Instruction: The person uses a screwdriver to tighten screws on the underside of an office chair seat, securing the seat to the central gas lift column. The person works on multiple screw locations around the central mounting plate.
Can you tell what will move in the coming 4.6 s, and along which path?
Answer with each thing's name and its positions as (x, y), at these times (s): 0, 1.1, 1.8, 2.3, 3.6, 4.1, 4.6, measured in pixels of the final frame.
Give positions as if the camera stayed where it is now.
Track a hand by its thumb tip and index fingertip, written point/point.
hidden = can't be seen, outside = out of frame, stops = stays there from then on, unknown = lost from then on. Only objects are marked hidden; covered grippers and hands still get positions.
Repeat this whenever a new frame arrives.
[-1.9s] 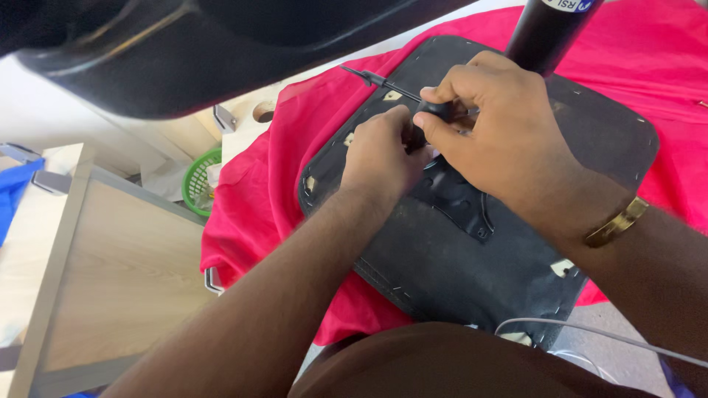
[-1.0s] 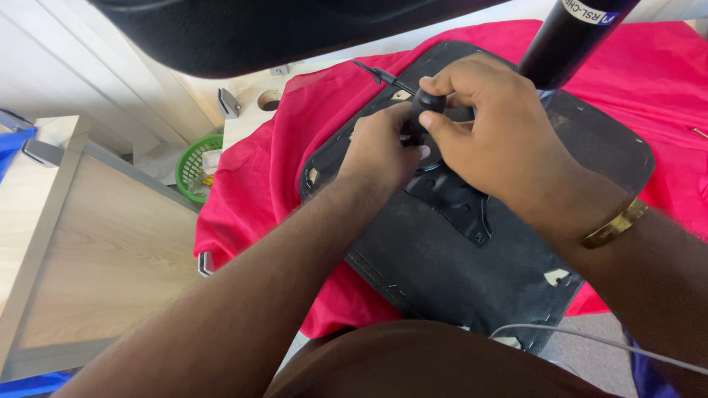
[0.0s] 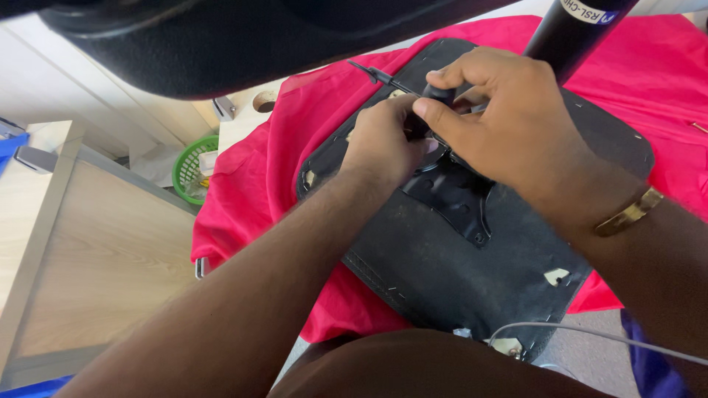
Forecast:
left hand: (436, 145)/(433, 115) (432, 141)/(417, 106) (424, 137)/(418, 107) (424, 136)/(420, 107) (430, 139)/(425, 93) (426, 140)/(423, 109) (429, 142)/(427, 108)
right hand: (429, 109)/(433, 82) (416, 108)/(408, 75) (413, 106)/(409, 70) (415, 101)/(407, 74) (409, 103)/(422, 73) (426, 97)/(426, 67) (418, 106)/(425, 76)

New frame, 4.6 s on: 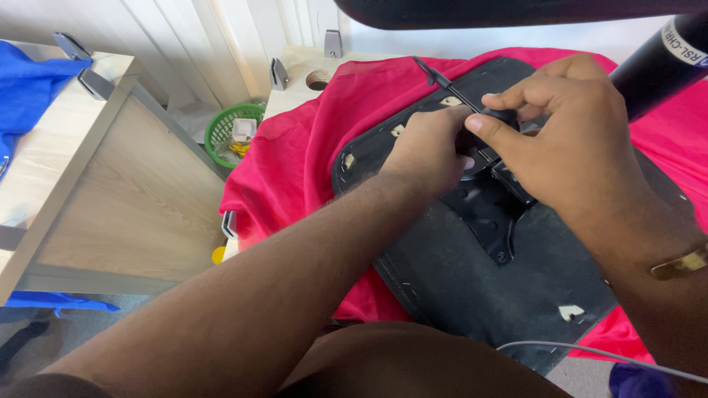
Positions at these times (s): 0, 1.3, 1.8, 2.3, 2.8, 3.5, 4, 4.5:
right hand: (478, 124)/(492, 98) (479, 124)/(495, 101) (482, 127)/(497, 107) (495, 123)/(508, 107) (484, 120)/(504, 103) (492, 115)/(513, 102) (485, 120)/(502, 105) (486, 130)/(500, 110)

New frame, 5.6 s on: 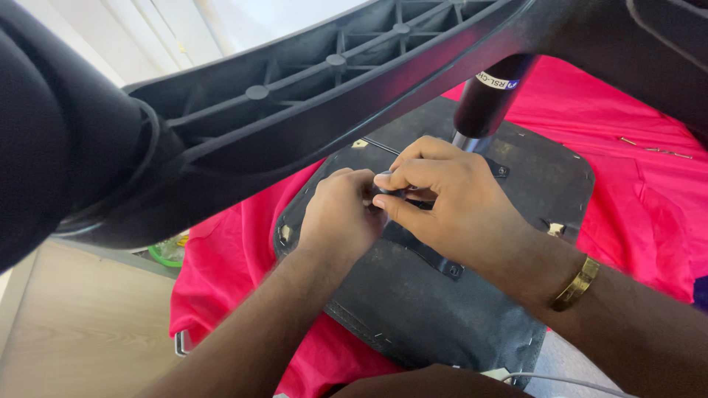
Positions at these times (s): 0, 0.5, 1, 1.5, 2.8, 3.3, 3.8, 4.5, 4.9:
black-handled screwdriver: (384, 196) (394, 181) (392, 183) (386, 189) (411, 189) (412, 187) (390, 181) (375, 183) (373, 183)
left hand: (385, 209)/(380, 195) (395, 204)/(387, 189) (397, 205)/(392, 187) (394, 210)/(384, 193) (372, 244)/(370, 209) (374, 246)/(374, 211) (373, 247)/(375, 213) (374, 250)/(376, 214) (371, 253)/(376, 213)
right hand: (382, 204)/(381, 184) (398, 188)/(391, 154) (395, 187)/(384, 158) (391, 194)/(389, 169) (424, 196)/(425, 173) (423, 191)/(423, 167) (394, 186)/(396, 151) (383, 185)/(376, 157) (375, 190)/(375, 167)

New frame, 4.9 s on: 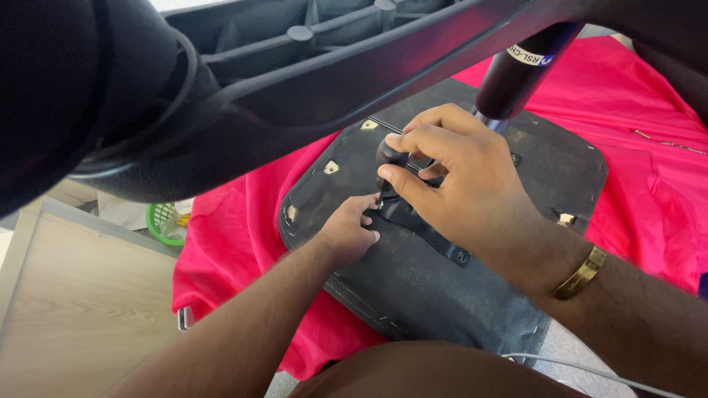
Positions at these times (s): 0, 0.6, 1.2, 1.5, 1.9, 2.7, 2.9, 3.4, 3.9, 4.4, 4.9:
black-handled screwdriver: (387, 164) (389, 162) (399, 162) (401, 164) (398, 166) (403, 172) (403, 172) (403, 173) (392, 172) (403, 166) (413, 163)
left hand: (375, 238)/(381, 198) (375, 236)/(378, 199) (376, 235)/(380, 198) (374, 236)/(380, 198) (377, 231)/(380, 193) (376, 229)/(378, 200) (376, 229)/(378, 200) (375, 217)/(378, 199) (378, 207)/(372, 202) stops
right hand: (389, 172)/(390, 147) (389, 168)/(397, 146) (394, 163)/(414, 142) (392, 167)/(418, 151) (395, 164)/(401, 141) (388, 180)/(422, 161) (388, 183)/(427, 169) (392, 183)/(413, 156) (392, 179)/(379, 146) (392, 173)/(408, 142) (415, 154)/(429, 128)

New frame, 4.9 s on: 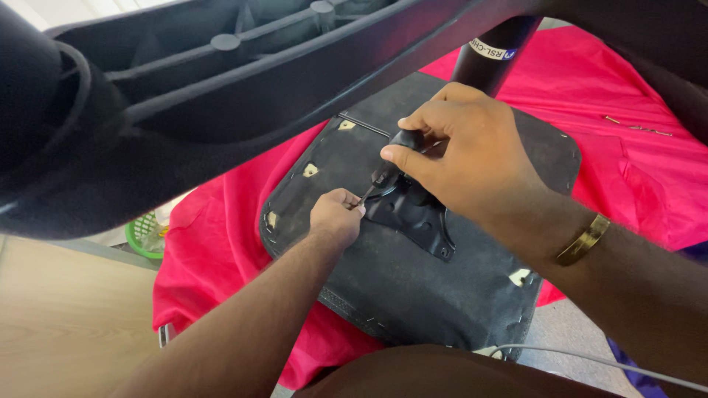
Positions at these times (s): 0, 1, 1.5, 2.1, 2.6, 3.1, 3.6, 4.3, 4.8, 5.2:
black-handled screwdriver: (391, 165) (365, 169) (360, 158) (359, 167) (356, 160) (357, 163) (357, 169) (350, 173) (355, 178) (375, 192)
left hand: (362, 209)/(359, 208) (363, 209)/(362, 207) (363, 209)/(358, 203) (365, 209)/(356, 208) (362, 207)/(358, 205) (364, 209)/(355, 207) (364, 208)/(353, 209) (368, 194)/(369, 175) (373, 201)/(358, 192) (361, 222)/(375, 191)
right hand: (391, 156)/(404, 128) (360, 162)/(347, 133) (362, 159)/(359, 129) (359, 166)/(349, 139) (359, 164)/(348, 135) (360, 161)/(352, 135) (348, 166)/(351, 144) (351, 169)/(343, 152) (352, 188)/(346, 160) (362, 202)/(362, 176)

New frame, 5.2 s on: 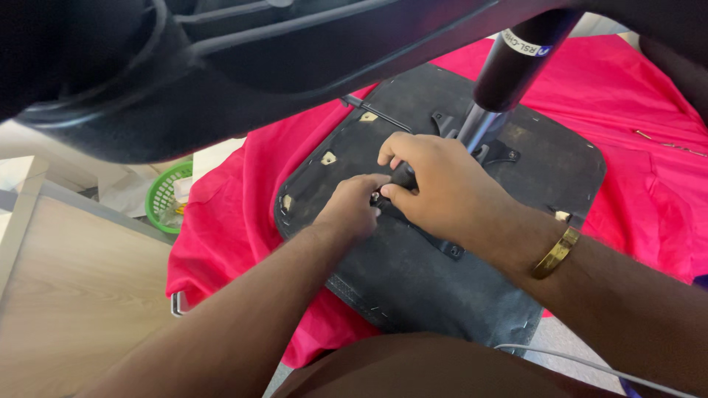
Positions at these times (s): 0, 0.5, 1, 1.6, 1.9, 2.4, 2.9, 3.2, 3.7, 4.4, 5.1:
black-handled screwdriver: (400, 180) (416, 170) (417, 172) (418, 170) (414, 168) (413, 165) (414, 166) (418, 172) (424, 162) (421, 164) (410, 133)
left hand: (379, 211)/(396, 182) (371, 205)/(384, 197) (382, 198)/(374, 194) (380, 199)/(376, 192) (379, 199)/(381, 188) (378, 199)/(382, 193) (377, 199)/(382, 197) (380, 198)/(382, 191) stops
right hand: (386, 189)/(389, 163) (412, 170)/(420, 153) (416, 173)/(422, 158) (414, 174)/(423, 160) (408, 170)/(416, 154) (410, 164)/(419, 145) (409, 166)/(422, 148) (408, 178)/(423, 161) (418, 161)/(434, 145) (416, 167)/(426, 152) (391, 141)/(413, 104)

